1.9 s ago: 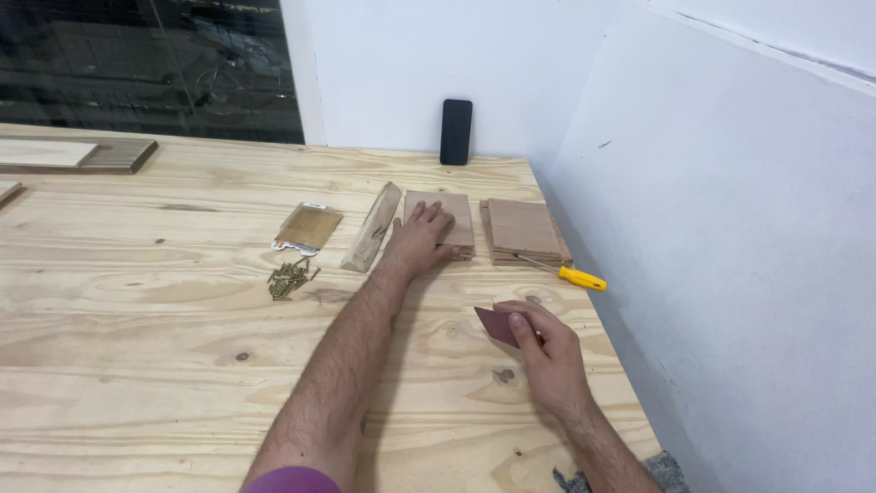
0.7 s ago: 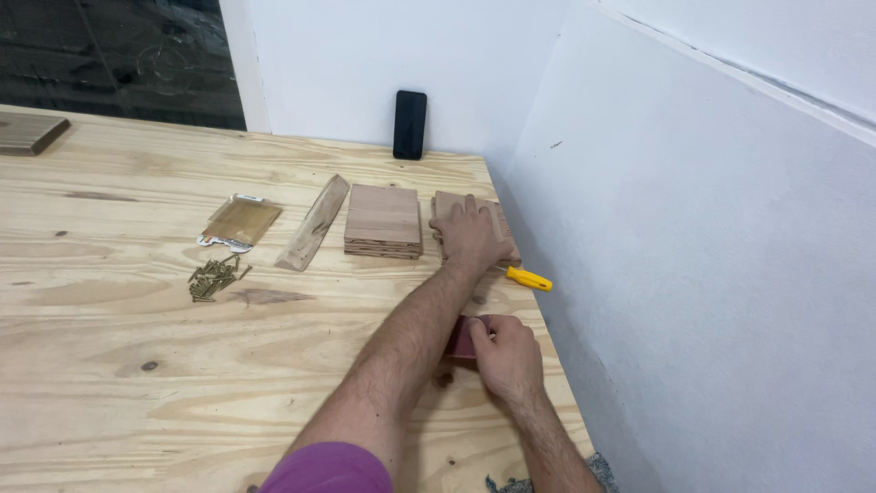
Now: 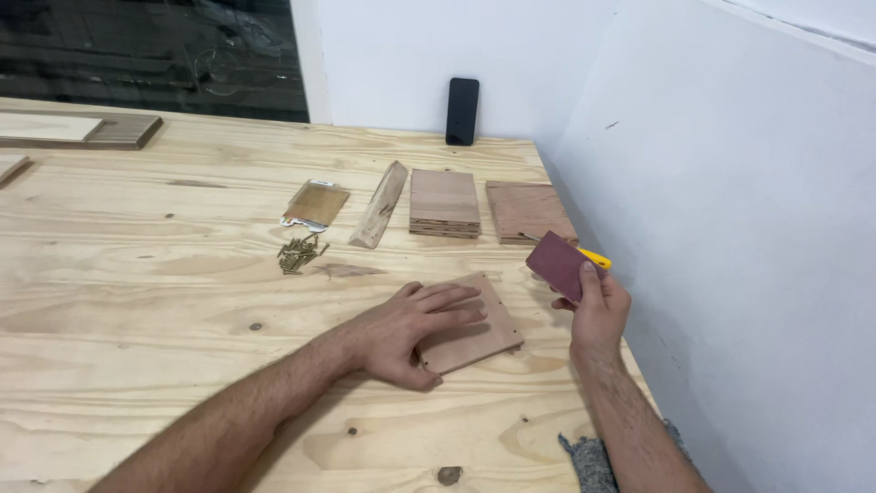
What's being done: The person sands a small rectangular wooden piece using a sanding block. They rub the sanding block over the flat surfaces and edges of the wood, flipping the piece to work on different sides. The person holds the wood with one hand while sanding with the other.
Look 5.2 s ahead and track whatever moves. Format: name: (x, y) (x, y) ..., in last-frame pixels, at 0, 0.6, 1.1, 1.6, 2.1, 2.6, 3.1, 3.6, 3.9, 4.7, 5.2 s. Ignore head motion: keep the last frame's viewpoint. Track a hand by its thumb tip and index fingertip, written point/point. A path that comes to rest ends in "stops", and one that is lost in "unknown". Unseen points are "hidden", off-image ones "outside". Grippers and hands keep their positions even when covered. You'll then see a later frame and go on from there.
square plywood piece with drilled holes: (463, 325) (441, 318) (392, 319) (390, 324) (400, 321) stops
maroon folded sandpaper: (560, 266) (522, 271) (429, 323) (454, 317) (420, 337) (396, 363) (465, 317) (446, 324) (476, 313) (474, 312) (436, 326)
left hand: (434, 382)/(483, 313) (433, 369)/(403, 281) (377, 328)/(365, 282) (364, 353)/(377, 293) (363, 346)/(377, 290) (362, 349)/(378, 291) (363, 348)/(378, 290) (368, 341)/(379, 293) (368, 323)/(379, 294) (366, 314)/(381, 292) (366, 311)/(380, 291)
right hand: (587, 264)/(570, 268) (536, 276)/(526, 263) (429, 344)/(415, 313) (453, 339)/(440, 313) (419, 364)/(400, 343) (408, 388)/(377, 369) (463, 337)/(442, 315) (447, 349)/(423, 323) (477, 336)/(455, 308) (471, 329)/(455, 306) (433, 355)/(407, 329)

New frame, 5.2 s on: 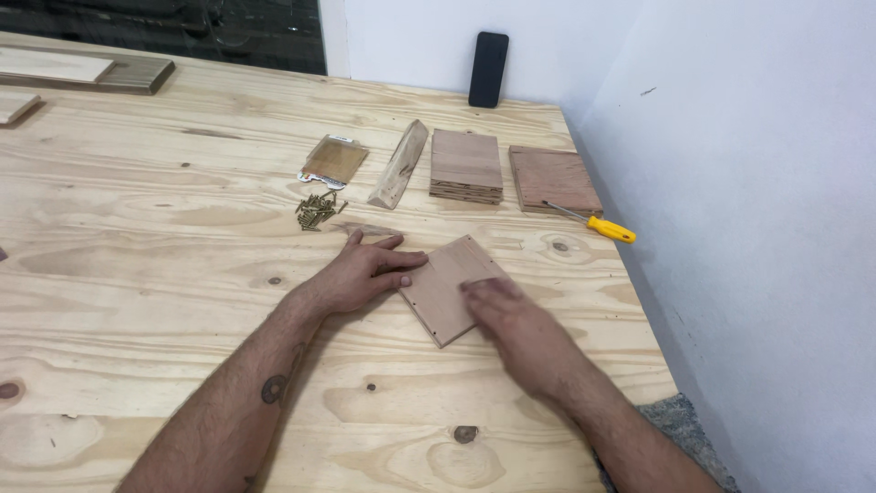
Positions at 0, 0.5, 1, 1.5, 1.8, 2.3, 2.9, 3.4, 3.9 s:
square plywood piece with drilled holes: (457, 289) (462, 289) (470, 291) (478, 289) stops
maroon folded sandpaper: (485, 296) (441, 331) (498, 287) (526, 280) (532, 277) (508, 280) (501, 282) (524, 269) (522, 279)
left hand: (415, 280)/(426, 261) (414, 282)/(432, 263) (430, 286)/(440, 264) (440, 284)/(451, 261) (449, 283)/(459, 262) (449, 281)/(460, 259) (447, 280)/(460, 260) (444, 276)/(460, 261) (443, 274)/(458, 260)
right hand: (482, 323)/(455, 298) (454, 352)/(418, 336) (505, 311)/(479, 282) (523, 300)/(503, 277) (530, 294)/(511, 271) (509, 304)/(486, 280) (509, 305)/(483, 277) (518, 283)/(503, 261) (513, 300)/(507, 271)

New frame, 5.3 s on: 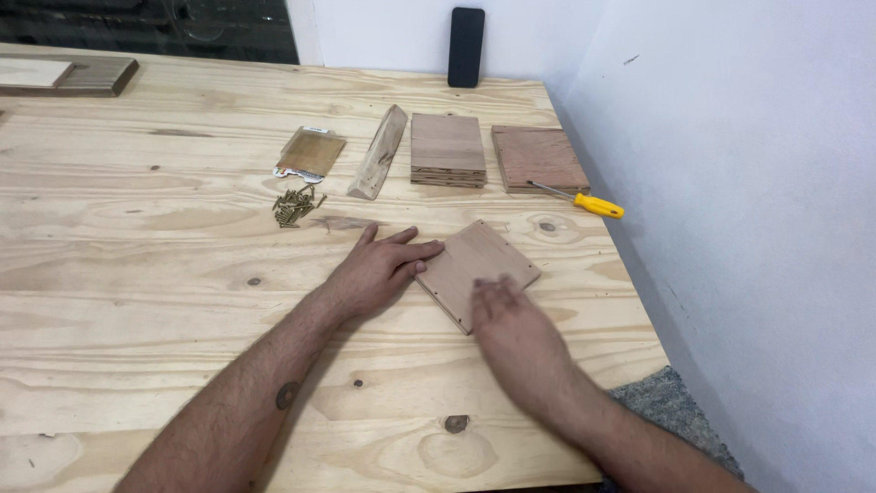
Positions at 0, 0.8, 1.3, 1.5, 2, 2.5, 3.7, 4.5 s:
maroon folded sandpaper: (490, 293) (514, 259) (503, 263) (452, 293) (462, 287) (492, 282) (475, 300) (506, 258)
right hand: (489, 339)/(475, 300) (516, 285)/(499, 257) (499, 285)/(484, 259) (457, 325)/(433, 297) (471, 312)/(445, 283) (503, 312)/(475, 272) (466, 330)/(457, 303) (502, 279)/(491, 253)

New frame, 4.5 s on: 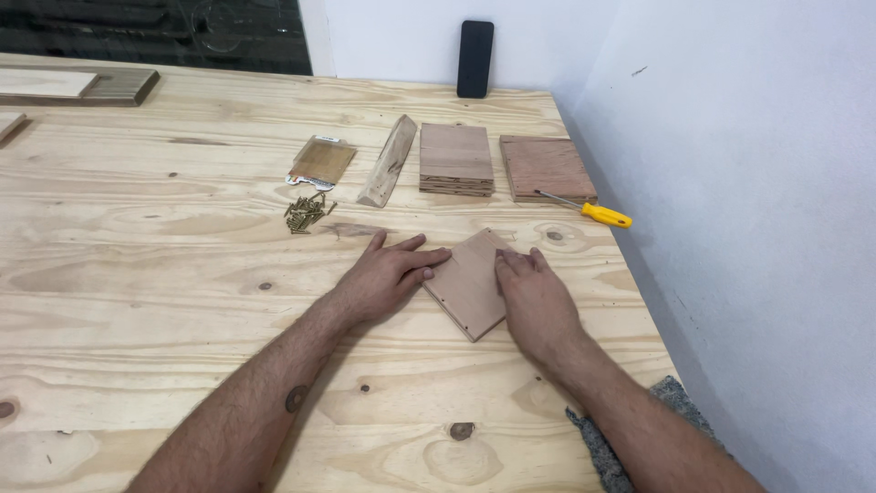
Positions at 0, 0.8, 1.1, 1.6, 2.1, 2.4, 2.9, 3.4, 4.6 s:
square plywood piece with drilled holes: (480, 283) (481, 283) (478, 284) (435, 325) (438, 339) (456, 284) stops
maroon folded sandpaper: (513, 266) (485, 276) (495, 268) (513, 254) (514, 259) (501, 279) (501, 281) (451, 321) (459, 327)
left hand: (436, 270)/(452, 253) (436, 270)/(452, 254) (435, 272)/(450, 255) (422, 255)/(430, 251) (417, 395)/(467, 302) (443, 275)/(447, 256) (428, 269)/(440, 246) stops
right hand: (509, 287)/(498, 261) (494, 298)/(468, 275) (539, 301)/(546, 302) (524, 260)/(509, 242) (530, 267)/(507, 246) (502, 297)/(482, 274) (499, 308)/(477, 282) (451, 349)/(427, 329) (479, 351)/(442, 337)

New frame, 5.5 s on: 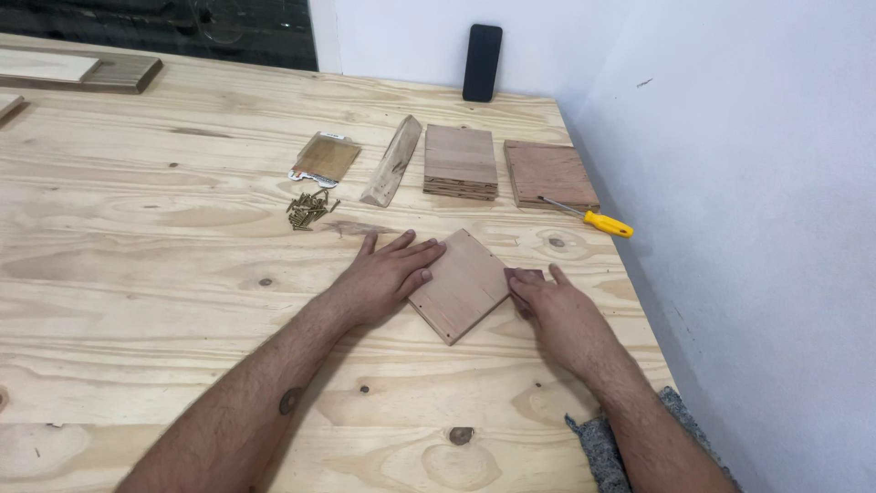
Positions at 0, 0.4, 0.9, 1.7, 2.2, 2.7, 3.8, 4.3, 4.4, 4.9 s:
maroon folded sandpaper: (524, 283) (516, 283) (456, 298) (435, 308) (453, 309) (495, 295) (472, 309) (477, 305) (506, 293) (465, 295)
right hand: (525, 311)/(502, 283) (514, 310)/(494, 285) (461, 328)/(436, 304) (439, 336)/(416, 316) (466, 332)/(437, 314) (495, 316)/(466, 297) (474, 332)/(452, 317) (478, 327)/(459, 308) (497, 311)/(486, 294) (475, 325)/(438, 292)

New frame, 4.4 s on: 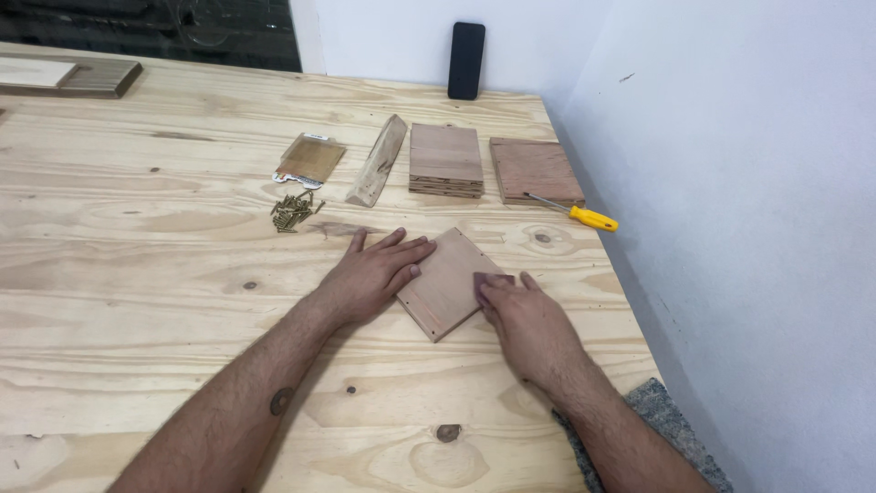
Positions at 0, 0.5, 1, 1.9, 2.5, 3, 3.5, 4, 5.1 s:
square plywood piece with drilled holes: (446, 283) (448, 281) (449, 281) (450, 269) stops
maroon folded sandpaper: (494, 289) (454, 292) (468, 285) (488, 280) (459, 289) (452, 296) (499, 271) (446, 302) (443, 300)
left hand: (421, 265)/(436, 246) (416, 266)/(433, 243) (418, 260)/(420, 239) (403, 257)/(417, 241) (404, 257)/(418, 241) (401, 252)/(420, 236) (401, 254)/(423, 240) stops
right hand: (486, 308)/(474, 290) (464, 322)/(426, 290) (452, 312)/(446, 287) (482, 306)/(471, 279) (472, 326)/(439, 292) (467, 325)/(432, 303) (504, 297)/(478, 270) (466, 333)/(426, 310) (469, 323)/(429, 305)

